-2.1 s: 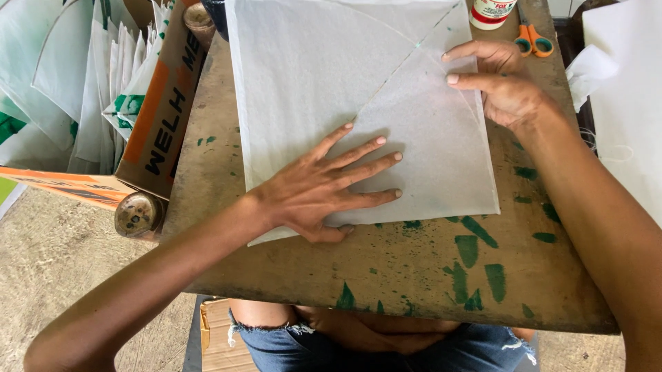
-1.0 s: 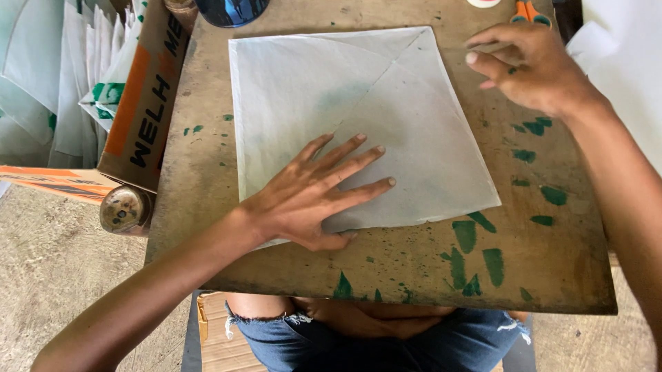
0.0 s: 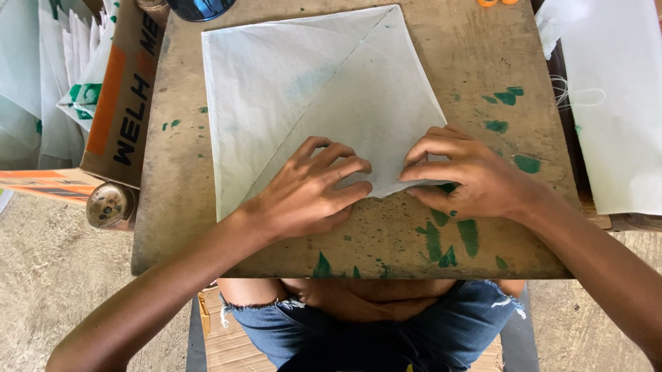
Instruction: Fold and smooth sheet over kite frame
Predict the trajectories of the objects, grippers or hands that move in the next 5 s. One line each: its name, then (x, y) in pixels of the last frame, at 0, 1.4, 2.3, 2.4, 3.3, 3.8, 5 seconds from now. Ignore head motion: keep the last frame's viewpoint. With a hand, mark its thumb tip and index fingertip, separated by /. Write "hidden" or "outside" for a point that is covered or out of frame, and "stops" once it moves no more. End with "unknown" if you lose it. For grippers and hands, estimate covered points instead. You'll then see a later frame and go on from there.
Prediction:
white paper kite: (319, 114) (313, 94) (313, 101) (312, 103) (311, 99) (311, 103) (317, 102)
left hand: (346, 188)/(364, 188) (326, 190)/(339, 190) (358, 192)/(357, 189) (360, 187)/(361, 186) (354, 185)/(355, 194) (350, 186)/(354, 193) (341, 203)/(356, 196)
right hand: (408, 190)/(399, 183) (419, 160)/(411, 172) (402, 164)/(394, 175) (401, 163)/(393, 175) (422, 161)/(411, 166) (437, 160)/(429, 169) (440, 171)/(428, 181)

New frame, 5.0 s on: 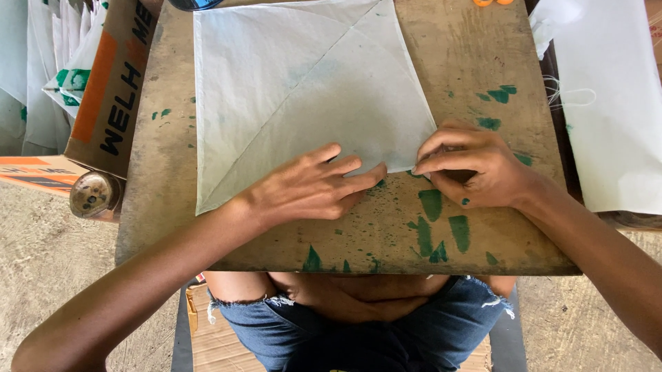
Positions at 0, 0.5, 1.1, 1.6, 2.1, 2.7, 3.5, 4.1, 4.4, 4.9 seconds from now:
left hand: (330, 197)/(345, 190) (336, 196)/(348, 188) (366, 173)/(380, 173) (361, 163)/(383, 171) (358, 168)/(379, 175) (356, 169)/(376, 177) (351, 184)/(361, 183) (345, 173)/(348, 177) (345, 172)/(348, 180) (343, 176)/(330, 194)
right hand: (426, 165)/(415, 175) (423, 159)/(413, 168) (419, 155)/(405, 164) (414, 163)/(403, 166) (421, 173)/(404, 170) (425, 165)/(410, 161) (420, 175)/(415, 171) stops

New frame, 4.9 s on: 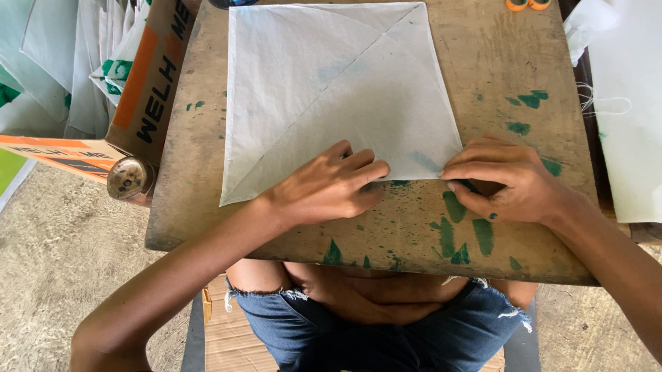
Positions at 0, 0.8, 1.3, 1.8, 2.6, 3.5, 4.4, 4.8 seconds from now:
left hand: (368, 179)/(355, 196) (343, 184)/(347, 187) (344, 187)/(347, 190) (341, 192)/(355, 190) (329, 204)/(336, 192) (316, 184)/(344, 186) (333, 174)/(348, 179) (341, 168)/(343, 178)
right hand: (448, 184)/(443, 177) (442, 187)/(439, 178) (407, 192)/(406, 184) (412, 209)/(385, 187) (409, 209)/(389, 194) (408, 207)/(393, 192) (400, 177)/(398, 174) (402, 166)/(405, 171)

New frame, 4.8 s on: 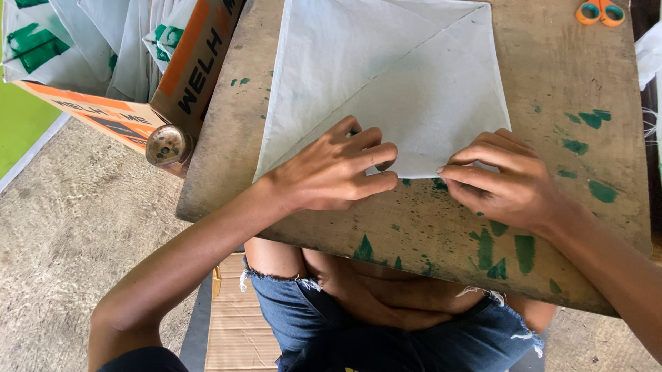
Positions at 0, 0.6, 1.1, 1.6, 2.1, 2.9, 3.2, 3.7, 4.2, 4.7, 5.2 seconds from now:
left hand: (380, 163)/(381, 174) (383, 167)/(370, 181) (375, 168)/(358, 185) (382, 162)/(374, 176) (370, 180)/(370, 182) (373, 180)/(366, 187) (374, 182)/(369, 183) (375, 178)/(371, 188) (370, 176)/(367, 181) (368, 173)/(366, 175) (370, 174)/(359, 184)
right hand: (442, 169)/(446, 175) (442, 171)/(443, 178) (442, 168)/(443, 176) (441, 171)/(443, 176) (438, 183)/(437, 176) (441, 177)/(441, 173) stops

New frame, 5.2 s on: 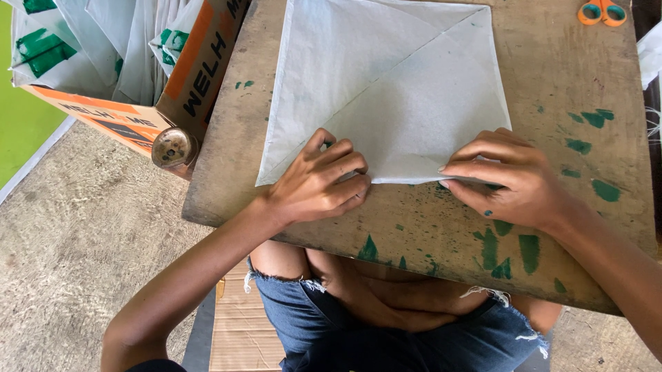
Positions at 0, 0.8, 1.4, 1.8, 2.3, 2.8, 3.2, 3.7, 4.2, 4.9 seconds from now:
left hand: (369, 174)/(358, 183) (359, 190)/(377, 174) (357, 192)/(364, 188) (354, 198)/(360, 196) (351, 201)/(361, 196) (346, 221)/(358, 203) (323, 208)/(336, 205) (311, 206)/(320, 197) (304, 203)/(315, 200) (325, 236)/(341, 215)
right hand: (441, 176)/(443, 173) (441, 194)/(441, 188) (445, 191)/(438, 185) (445, 194)/(439, 189) (446, 197)/(438, 190) (447, 197)/(440, 190) (451, 201)/(446, 191) (429, 212)/(417, 197) (434, 215)/(429, 204) (412, 228)/(419, 223)

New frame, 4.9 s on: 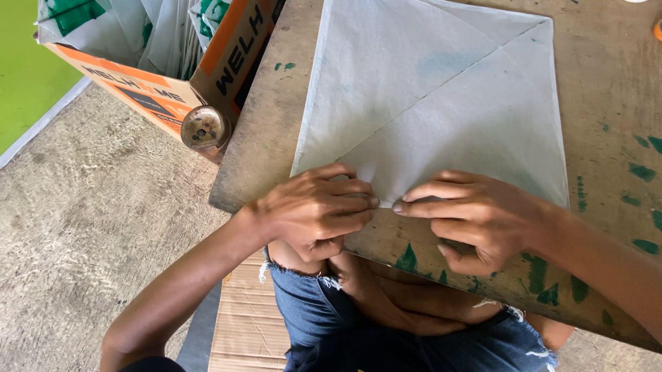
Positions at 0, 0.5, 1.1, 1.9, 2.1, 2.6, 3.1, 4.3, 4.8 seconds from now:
white paper kite: (433, 101) (429, 105) (416, 109) (424, 114) (423, 116) (425, 115) (429, 115) (406, 134) (415, 142)
left hand: (348, 239)/(367, 219) (370, 249)/(374, 214) (419, 258)/(437, 234) (468, 254)/(485, 237) (471, 256)/(500, 223) (439, 198)/(421, 113) (397, 188)/(379, 116) (518, 56)/(501, 25) (512, 48)/(498, 29)
right hand: (441, 241)/(448, 236) (499, 258)/(517, 252) (511, 265)/(491, 251) (567, 278)/(559, 272) (540, 260)/(537, 246) (442, 175)/(456, 116) (436, 182)/(463, 117) (518, 150)/(534, 111) (532, 147)/(553, 110)

